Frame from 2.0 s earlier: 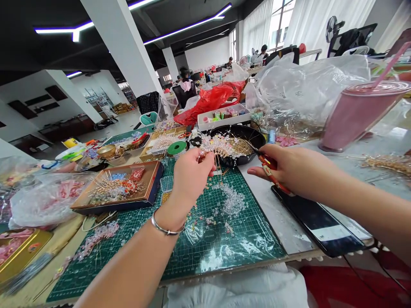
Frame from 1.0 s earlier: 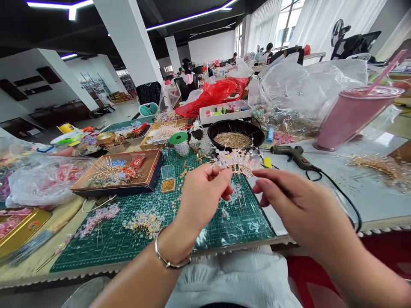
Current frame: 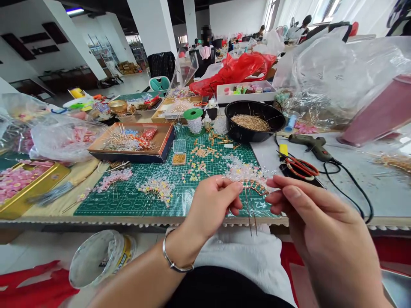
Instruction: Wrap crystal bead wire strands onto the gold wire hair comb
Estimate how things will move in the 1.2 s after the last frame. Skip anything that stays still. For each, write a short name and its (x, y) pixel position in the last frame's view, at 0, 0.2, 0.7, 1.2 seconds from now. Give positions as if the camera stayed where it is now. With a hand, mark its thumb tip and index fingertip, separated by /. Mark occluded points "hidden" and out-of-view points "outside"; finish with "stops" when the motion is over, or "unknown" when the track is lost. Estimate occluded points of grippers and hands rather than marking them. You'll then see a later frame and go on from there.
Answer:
beaded gold wire hair comb: (249, 180) (249, 188) (247, 195) (242, 198)
left hand: (242, 184)/(238, 196) (246, 192)/(240, 203) (244, 201)/(239, 209) (239, 204)/(234, 215)
right hand: (285, 190)/(278, 183) (285, 192)/(282, 188) (268, 215)/(272, 207) (258, 220)/(261, 220)

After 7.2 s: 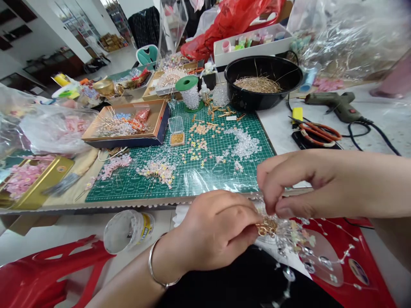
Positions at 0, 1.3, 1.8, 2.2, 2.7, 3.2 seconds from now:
beaded gold wire hair comb: (275, 229) (284, 242) (283, 245) (283, 236) (236, 131) (238, 75)
red-handled pliers: (317, 133) (317, 133) (317, 133) (317, 133) (318, 127) (335, 92)
left hand: (261, 229)/(267, 227) (269, 212)/(253, 219) (269, 214)/(256, 226) (263, 206)/(250, 217) (223, 136)/(219, 144) (225, 82)/(229, 86)

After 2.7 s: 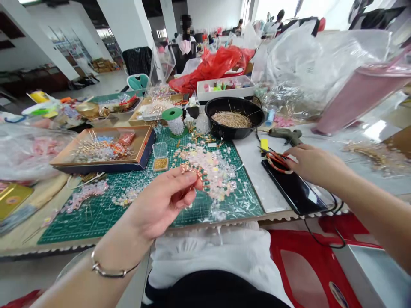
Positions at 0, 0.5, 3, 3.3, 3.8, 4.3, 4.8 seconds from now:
beaded gold wire hair comb: (209, 171) (212, 121) (252, 252) (247, 261) (224, 256) (212, 249) (212, 254)
red-handled pliers: (277, 160) (283, 137) (298, 173) stops
left hand: (198, 176)/(194, 181) (201, 126)/(205, 128) (241, 255)/(239, 255) (239, 265)/(231, 263) (214, 249)/(212, 263) (205, 249)/(201, 259) (205, 250)/(200, 261)
right hand: (284, 164)/(284, 158) (280, 137)/(277, 129) (271, 208)/(242, 209) (262, 253)/(239, 229) (241, 218)/(233, 206) (212, 182)/(215, 187) (214, 181)/(219, 187)

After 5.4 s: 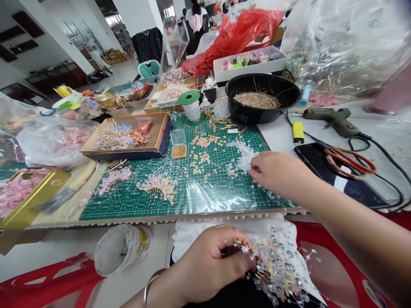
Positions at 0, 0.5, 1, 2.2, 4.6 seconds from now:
beaded gold wire hair comb: (271, 265) (250, 247) (200, 238) (240, 204) (279, 282)
crystal bead wire strand: (235, 172) (228, 169) (268, 203) (254, 265) (388, 280)
left hand: (260, 258)/(253, 275) (241, 243)/(236, 253) (202, 254)/(200, 244) (255, 224)/(238, 212) (259, 287)/(263, 279)
right hand: (247, 170)/(256, 169) (224, 166)/(225, 170) (257, 185)/(257, 196) (258, 256)/(250, 260) (328, 219)/(330, 227)

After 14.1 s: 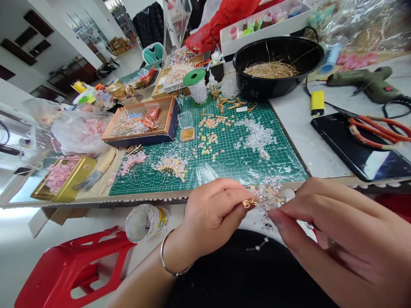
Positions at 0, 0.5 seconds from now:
right hand: (278, 217)/(284, 227) (268, 235)/(276, 238)

